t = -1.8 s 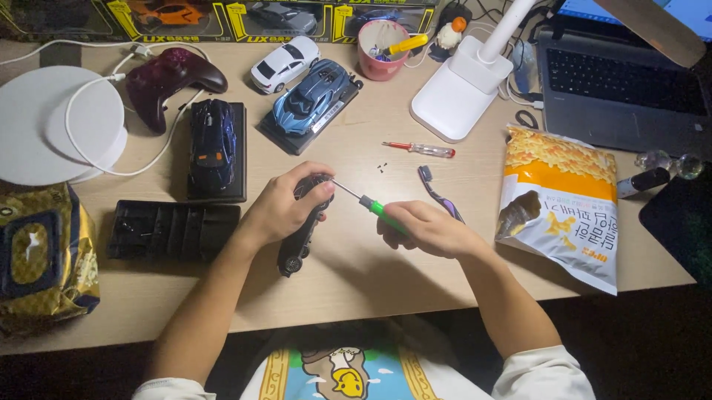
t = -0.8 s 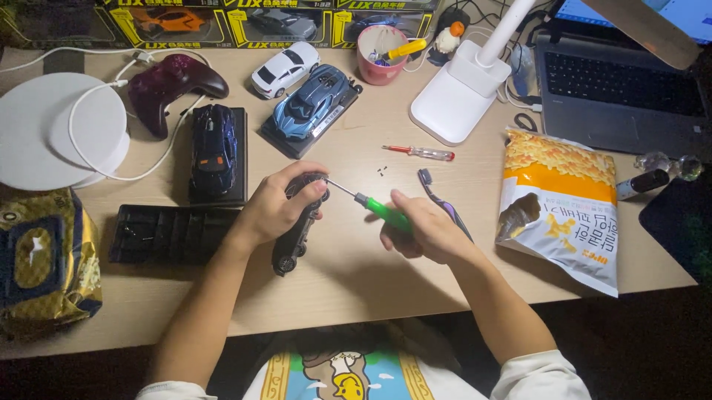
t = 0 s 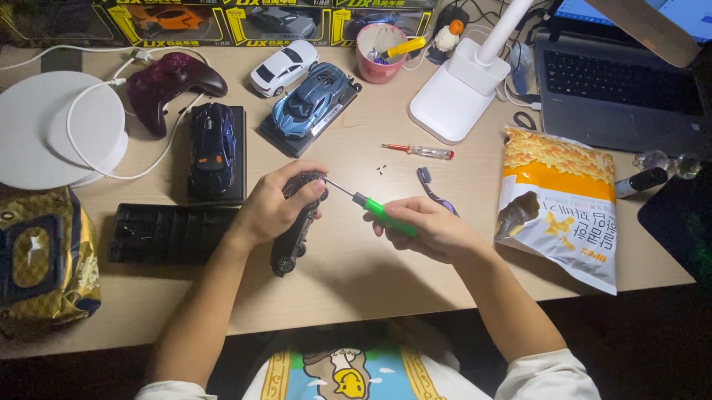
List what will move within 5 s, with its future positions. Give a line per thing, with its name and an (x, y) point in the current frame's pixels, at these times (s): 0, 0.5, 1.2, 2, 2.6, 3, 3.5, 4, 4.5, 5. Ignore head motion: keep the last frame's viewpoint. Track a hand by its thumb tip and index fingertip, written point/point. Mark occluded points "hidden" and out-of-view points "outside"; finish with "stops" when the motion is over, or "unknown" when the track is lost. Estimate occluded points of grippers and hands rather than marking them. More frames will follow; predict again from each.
left hand: (327, 183)/(330, 176) (322, 182)/(329, 174) (320, 177)/(325, 169) (324, 180)/(329, 175) (325, 182)/(332, 178) (328, 184)/(333, 181) (326, 177)/(328, 172) (321, 178)/(330, 174) (318, 184)/(325, 166) (319, 202)/(328, 178)
right hand: (384, 206)/(373, 232) (378, 207)/(371, 201) (368, 209)/(375, 179) (368, 203)/(367, 204) (377, 198)/(371, 187) (376, 204)/(372, 212) (381, 193)/(381, 208) (380, 198)/(372, 191) (389, 192)/(391, 216) (388, 201)/(387, 234)

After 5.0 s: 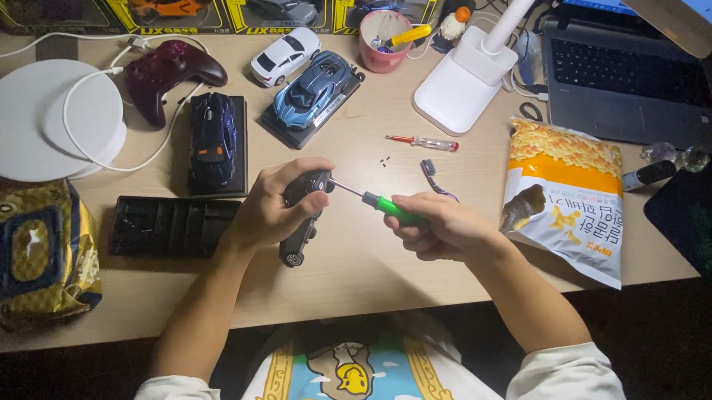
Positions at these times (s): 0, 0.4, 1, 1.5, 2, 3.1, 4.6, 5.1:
green-handled screwdriver: (385, 206) (385, 207) (383, 193) (381, 200) (385, 208) (384, 203) (437, 198) (447, 195)
black toy car body shell: (298, 217) (297, 223) (294, 221) (296, 221) (299, 229) (295, 229) (345, 161) (328, 172)
toy car chassis with seats: (308, 222) (305, 231) (304, 225) (305, 226) (309, 233) (305, 234) hidden (331, 183)
left hand: (324, 197)/(334, 172) (328, 197)/(339, 176) (325, 188)/(333, 172) (326, 189)/(336, 174) (334, 194)/(341, 180) (327, 192)/(339, 182) (383, 163)/(364, 142) (369, 148)/(346, 123)
right hand: (394, 197)/(393, 230) (389, 197)/(389, 233) (383, 205)/(389, 181) (385, 194)/(380, 216) (385, 202)/(384, 214) (385, 206)/(372, 208) (430, 199)/(435, 192) (438, 196)/(444, 190)

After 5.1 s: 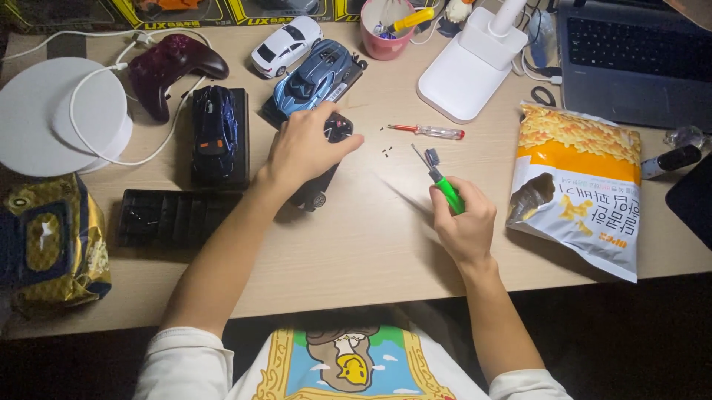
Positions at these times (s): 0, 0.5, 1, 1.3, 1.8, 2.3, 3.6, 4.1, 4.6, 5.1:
green-handled screwdriver: (444, 186) (410, 195) (439, 185) (436, 187) (440, 187) (439, 186) (417, 196) stops
black toy car body shell: (320, 164) (293, 181) (337, 204) (351, 209) (352, 210) (348, 206) (277, 196) (275, 199) stops
toy car chassis with seats: (325, 176) (303, 190) (340, 211) (354, 215) stops
left hand: (361, 139)/(338, 114) (329, 152)/(308, 127) (375, 217)/(383, 180) (388, 231)/(399, 191) (396, 239)/(403, 195) (394, 226)/(398, 185) (312, 156)/(286, 155) (311, 162)/(283, 156) (313, 165)/(281, 156) (319, 163)/(296, 148)
right hand: (435, 187)/(441, 181) (405, 199)/(409, 191) (430, 186)/(435, 179) (426, 188)/(432, 180) (429, 187)/(435, 180) (428, 187)/(434, 180) (414, 200)/(418, 191) (412, 202)/(417, 195) stops

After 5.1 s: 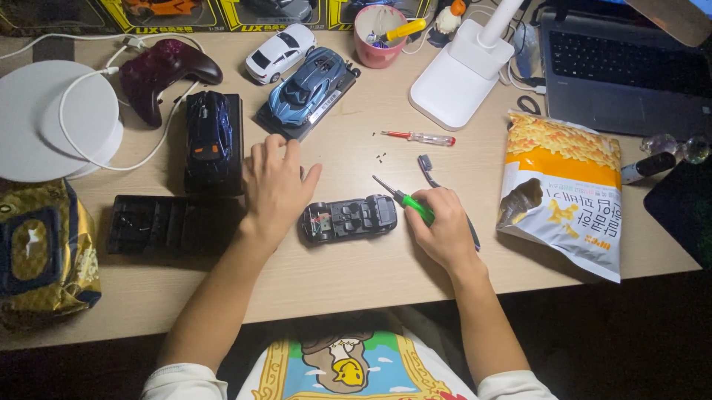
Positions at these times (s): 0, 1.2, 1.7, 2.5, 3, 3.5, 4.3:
left hand: (317, 168)/(294, 152) (351, 223)/(352, 202) (353, 222)/(353, 201) (360, 231)/(357, 201) (359, 230)/(357, 200) (361, 236)/(358, 205) (361, 240)/(357, 210)
right hand: (408, 208)/(412, 198) (409, 203)/(409, 201) (407, 204)/(408, 199) (405, 206)/(407, 199) (393, 235)/(387, 196) (384, 239)/(384, 198) (381, 243)/(383, 202)

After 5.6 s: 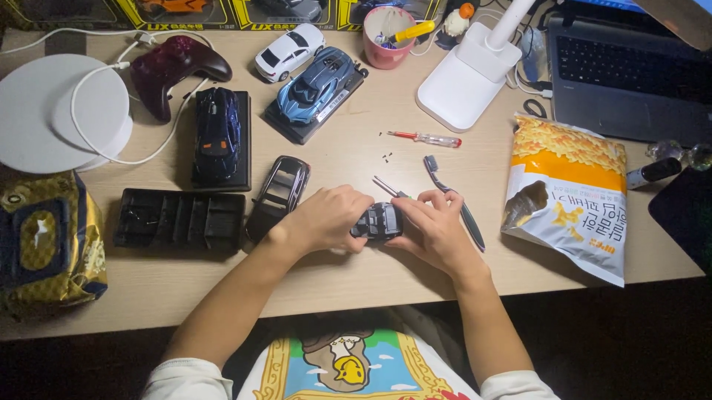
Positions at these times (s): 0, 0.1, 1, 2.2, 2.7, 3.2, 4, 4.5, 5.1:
left hand: (364, 240)/(366, 208) (363, 240)/(361, 211) (365, 239)/(380, 200) (368, 237)/(389, 203) (354, 238)/(388, 204) (361, 243)/(389, 200) (360, 240)/(377, 202) (362, 248)/(372, 207) (364, 245)/(372, 210)

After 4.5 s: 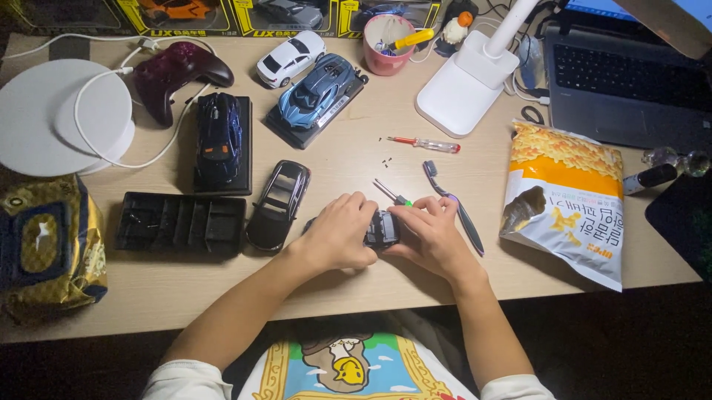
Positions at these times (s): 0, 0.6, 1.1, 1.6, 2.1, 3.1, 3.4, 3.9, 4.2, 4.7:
left hand: (362, 251)/(372, 210) (364, 249)/(372, 214) (367, 247)/(371, 217) (363, 252)/(374, 212) (361, 253)/(372, 215) (359, 248)/(371, 218) (360, 243)/(368, 219) (361, 240)/(371, 203) (362, 243)/(368, 199) (350, 254)/(355, 196)
right hand: (384, 251)/(388, 209) (385, 253)/(388, 211) (385, 254)/(388, 211) (384, 255)/(388, 212) (384, 256)/(389, 214) (385, 256)/(390, 214) (385, 254)/(392, 212) (377, 249)/(380, 206) (370, 246)/(371, 202) (370, 244)/(367, 216)

